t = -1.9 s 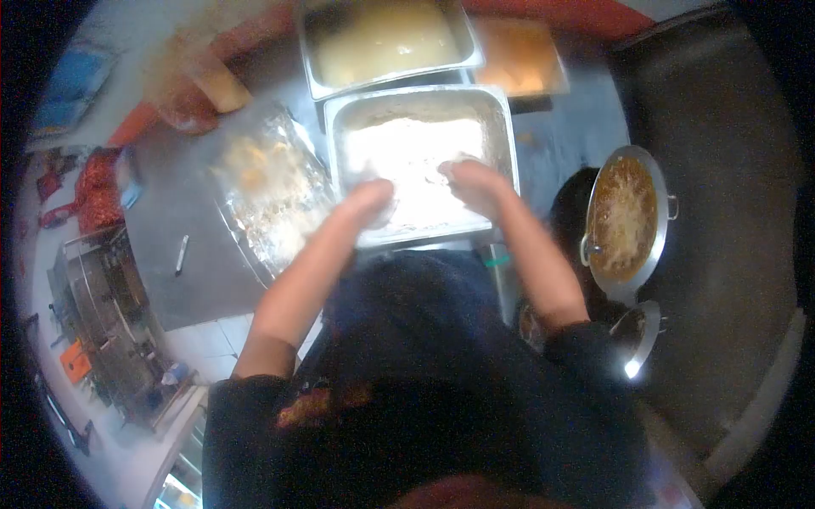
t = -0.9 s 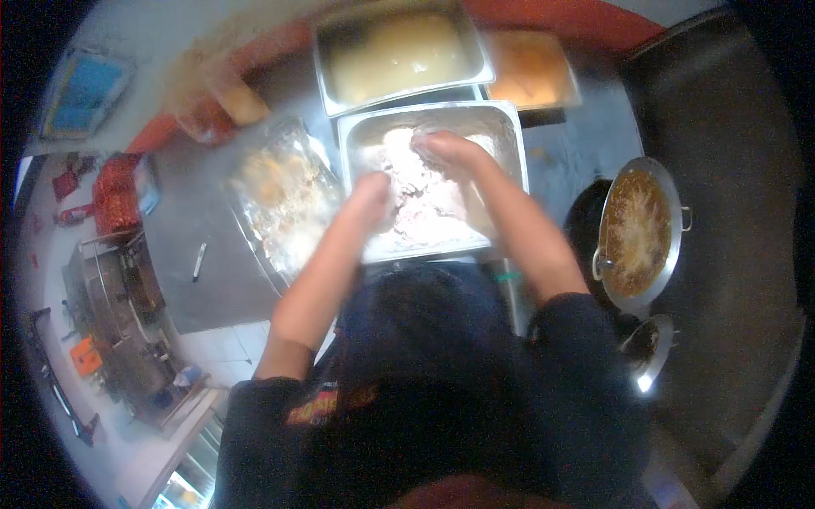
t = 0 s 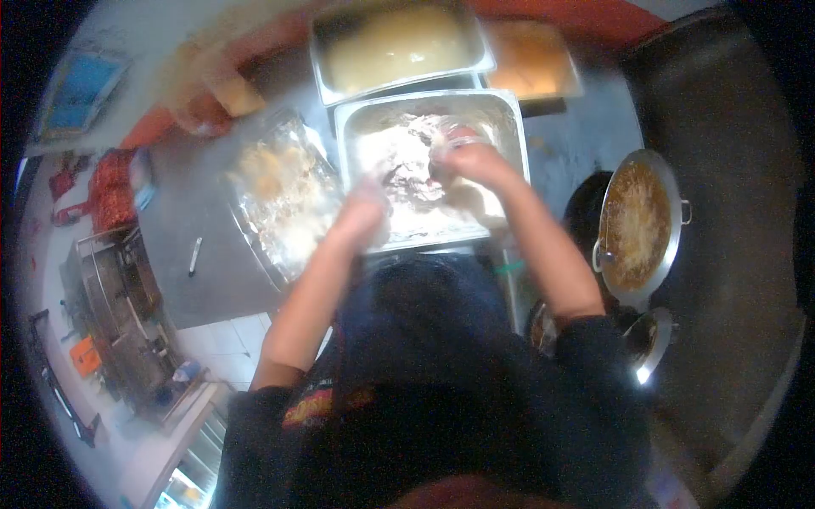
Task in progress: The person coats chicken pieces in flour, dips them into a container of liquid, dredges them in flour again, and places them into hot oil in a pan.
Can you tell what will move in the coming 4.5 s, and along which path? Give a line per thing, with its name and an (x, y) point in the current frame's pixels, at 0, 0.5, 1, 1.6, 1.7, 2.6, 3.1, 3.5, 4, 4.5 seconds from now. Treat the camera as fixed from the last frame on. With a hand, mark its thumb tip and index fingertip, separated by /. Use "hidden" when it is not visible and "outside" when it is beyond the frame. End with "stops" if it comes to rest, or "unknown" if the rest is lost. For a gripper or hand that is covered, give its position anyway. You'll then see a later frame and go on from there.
heap of floured chicken pieces: (414, 163) (422, 176) (434, 186) (423, 150) (423, 150) (429, 181) (426, 157) (422, 157) (416, 155) (401, 159)
left hand: (389, 189)/(397, 166) (395, 144)/(419, 147) (393, 186)/(396, 171) (380, 181)/(392, 179) (382, 189)/(392, 192) (409, 201)/(416, 202) (384, 178)/(395, 177) (399, 177)/(405, 171) (411, 170)/(415, 163) (382, 184)/(390, 179)
right hand: (433, 155)/(438, 144) (437, 128)/(434, 137) (474, 181)/(477, 179) (490, 150)/(473, 160) (490, 143)/(478, 151) (460, 175)/(454, 182) (482, 153)/(459, 155) (455, 131)/(459, 142) (451, 152)/(457, 147) (422, 159)/(424, 157)

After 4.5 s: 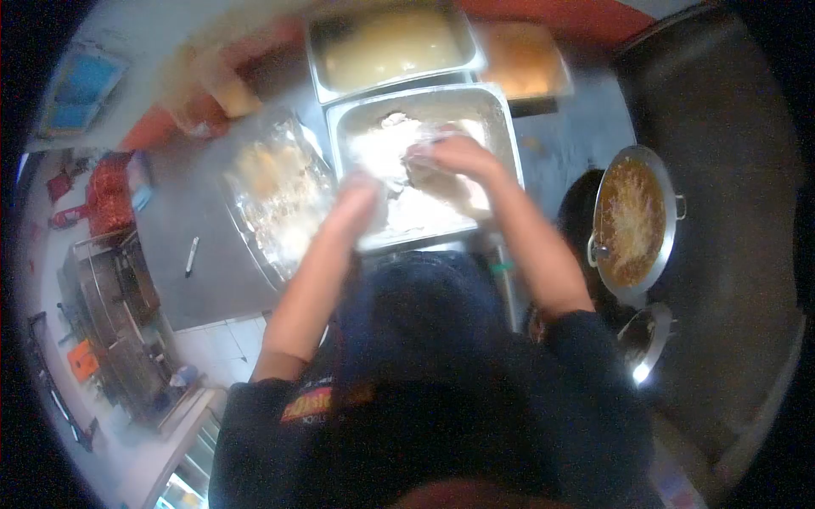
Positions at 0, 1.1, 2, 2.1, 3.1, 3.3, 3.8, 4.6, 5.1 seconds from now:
heap of floured chicken pieces: (395, 155) (405, 151) (416, 160) (416, 152) (415, 165) (416, 167) (408, 157) (410, 155) (399, 162)
left hand: (377, 180)/(384, 175) (392, 152)/(399, 149) (372, 184)/(372, 189) (378, 176)/(381, 173) (397, 177)/(408, 178) (395, 164)/(404, 158) (389, 144)/(394, 141) (392, 159)/(399, 153) (390, 201)/(394, 200)
right hand: (415, 153)/(417, 152) (407, 132)/(407, 127) (463, 152)/(448, 153) (461, 145)/(459, 152) (434, 175)/(426, 179) (437, 160)/(424, 148) (428, 119)/(419, 128) (429, 159)/(423, 160) (420, 126)/(417, 133)

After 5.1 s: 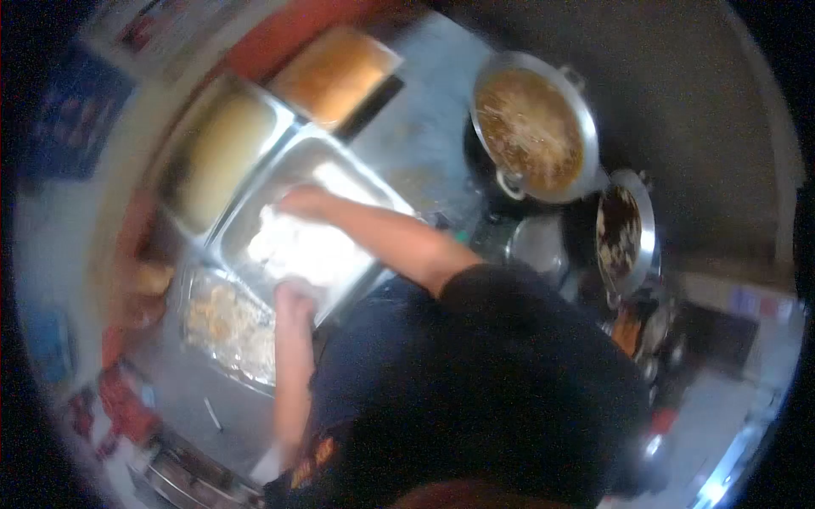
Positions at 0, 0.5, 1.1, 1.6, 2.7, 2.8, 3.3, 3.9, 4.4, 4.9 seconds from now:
left hand: (309, 277)/(312, 273) (294, 281)/(298, 280) (281, 280)/(281, 274) (276, 255)/(284, 247) (274, 246)/(279, 238) (271, 249)/(275, 240) (280, 244)/(286, 233) (280, 245)/(293, 237) (295, 276)/(301, 271) (277, 279)/(284, 279)
right hand: (277, 210)/(283, 214) (325, 229)/(330, 226) (295, 200)/(297, 201) (284, 223)/(293, 227) (277, 219)/(284, 223) (282, 222)/(290, 223) (298, 239)/(297, 236) (305, 245)/(308, 249) (300, 197)/(301, 195) (311, 230)/(316, 231)

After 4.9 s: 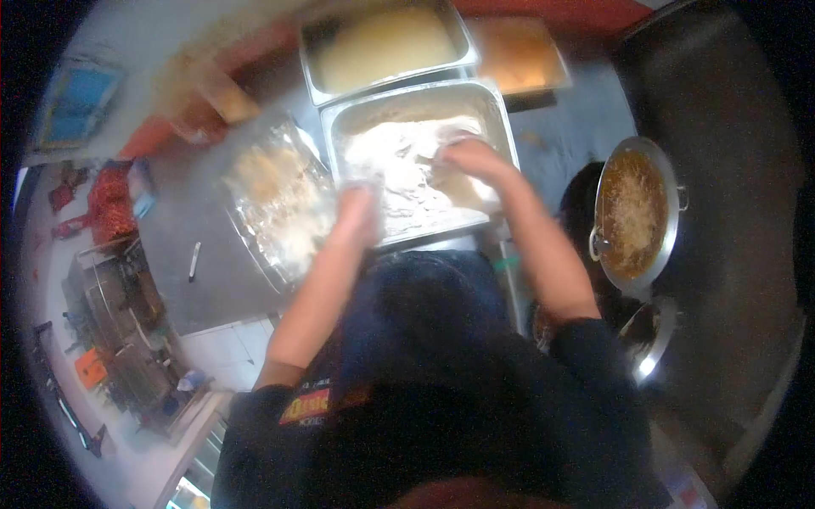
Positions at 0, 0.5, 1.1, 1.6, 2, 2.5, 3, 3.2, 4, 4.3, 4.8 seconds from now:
heap of floured chicken pieces: (405, 168) (410, 165) (399, 145) (412, 176) (403, 152) (389, 145) (411, 177) (408, 159) hidden hidden hidden
flour-coated chicken piece: hidden hidden hidden hidden hidden hidden hidden hidden hidden (426, 122) (461, 113)
left hand: (375, 180)/(382, 185) (392, 182)/(398, 175) (393, 154)/(398, 148) (389, 171)/(400, 166) (373, 180)/(378, 173) (382, 169)/(383, 157) (396, 170)/(399, 164) (384, 154)/(390, 147) (385, 165)/(375, 154) (382, 167)/(385, 144) (386, 168)/(382, 154)
right hand: (437, 161)/(437, 166) (446, 169)/(438, 162) (425, 146)/(428, 146) (431, 167)/(431, 173) (440, 132)/(441, 132) (404, 150)/(407, 146) (424, 157)/(421, 154) (433, 149)/(431, 136) (447, 148)/(452, 144) (417, 144)/(420, 136) (454, 130)/(455, 119)

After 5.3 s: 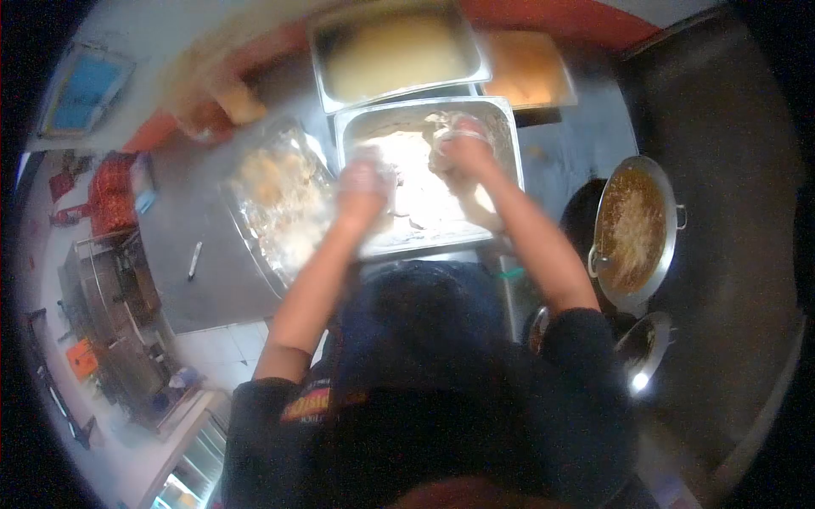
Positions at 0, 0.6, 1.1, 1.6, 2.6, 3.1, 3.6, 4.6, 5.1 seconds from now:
flour-coated chicken piece: (448, 131) (442, 144) (457, 149) (467, 153) (652, 269) (669, 290) hidden hidden hidden
flour-coated chicken piece: (376, 165) (410, 154) (396, 155) (396, 157) (395, 149) (465, 153) (577, 195) hidden hidden
left hand: (387, 172)/(376, 159) (419, 168)/(415, 162) (422, 170)/(412, 164) (416, 173)/(413, 165) (383, 118)/(379, 118) (480, 106)/(476, 103) (597, 160)/(588, 153) (638, 286)/(639, 275) (503, 194)/(539, 154)
right hand: (443, 143)/(448, 135) (438, 154)/(445, 151) (446, 160)/(450, 154) (443, 169)/(452, 171) (675, 288)/(679, 263) (684, 296)/(685, 292) (673, 242)/(673, 241) (650, 379)/(656, 376) (606, 293)/(616, 270)

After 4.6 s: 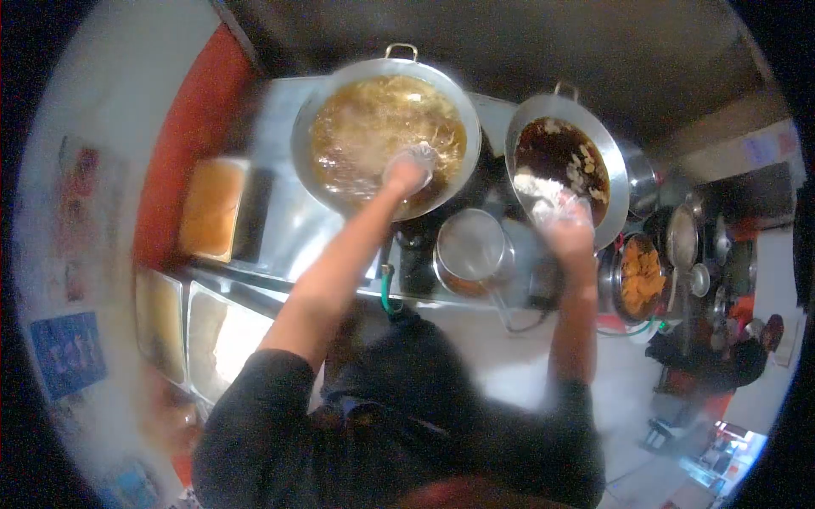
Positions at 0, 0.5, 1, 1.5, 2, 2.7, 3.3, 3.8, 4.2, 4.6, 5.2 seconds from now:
flour-coated chicken piece: hidden hidden hidden hidden (208, 340) (212, 327) (204, 358) (201, 369) (182, 259) (320, 105) (340, 96)
flour-coated chicken piece: hidden hidden hidden hidden (235, 351) (206, 378) (206, 372) (215, 391) (223, 395) (217, 393) (184, 319)
left hand: (429, 162)/(421, 153) (199, 370)/(173, 345) (231, 366)/(235, 366) (240, 358)/(240, 357) (239, 347)/(233, 339) (210, 372)/(212, 369) (216, 375)/(216, 373) (217, 384)/(216, 384) (217, 392)/(211, 392) (213, 400)/(203, 400) (193, 331)/(185, 320)
right hand: (539, 212)/(549, 191) (278, 326)/(260, 305) (242, 331)/(244, 324) (237, 338)/(236, 326) (214, 342)/(213, 328) (223, 336)/(223, 326) (213, 362)/(213, 351) (201, 360)/(202, 353) (186, 232)/(182, 227) (315, 95)/(319, 92) (369, 58)/(371, 52)

